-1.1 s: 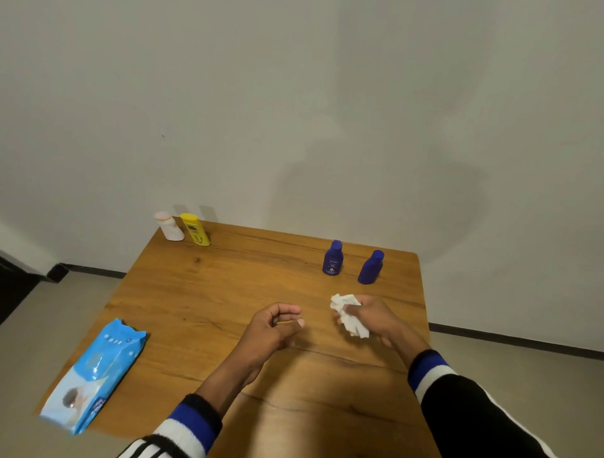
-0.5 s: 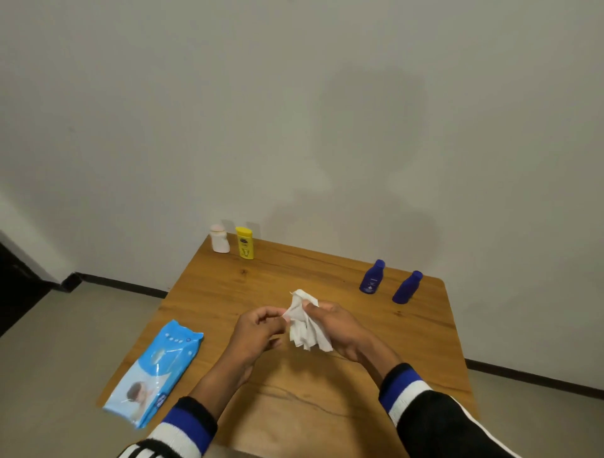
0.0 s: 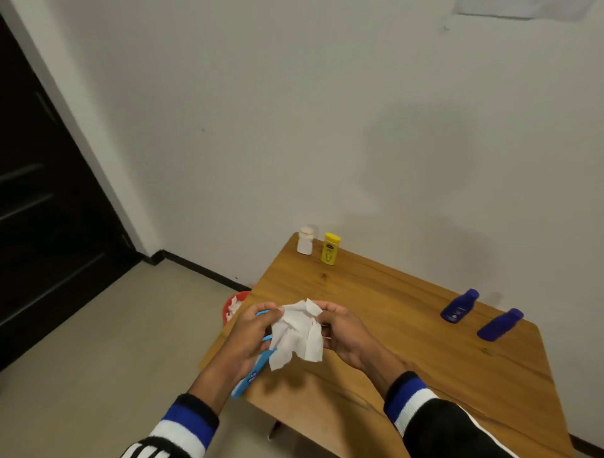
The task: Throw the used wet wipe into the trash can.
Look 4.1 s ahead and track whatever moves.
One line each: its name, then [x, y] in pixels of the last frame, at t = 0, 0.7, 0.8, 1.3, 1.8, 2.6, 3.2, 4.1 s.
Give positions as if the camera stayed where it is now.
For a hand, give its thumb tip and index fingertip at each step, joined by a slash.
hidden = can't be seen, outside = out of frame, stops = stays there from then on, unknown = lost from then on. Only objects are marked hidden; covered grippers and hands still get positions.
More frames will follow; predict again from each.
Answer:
white wet wipe: [296, 332] [233, 318] [222, 314] [156, 291] [168, 258] [197, 256] [224, 274] [239, 301]
left hand: [280, 310]/[278, 308] [223, 348]/[222, 339] [205, 336]/[206, 334] [126, 291]/[130, 286] [144, 259]/[145, 233] [180, 252]/[193, 248] [210, 271]/[220, 262] [227, 299]/[232, 292]
right hand: [316, 321]/[304, 309] [243, 294]/[239, 295] [237, 287]/[234, 291] [183, 278]/[181, 282] [197, 246]/[191, 252] [213, 254]/[211, 257] [239, 276]/[236, 280] [251, 301]/[259, 303]

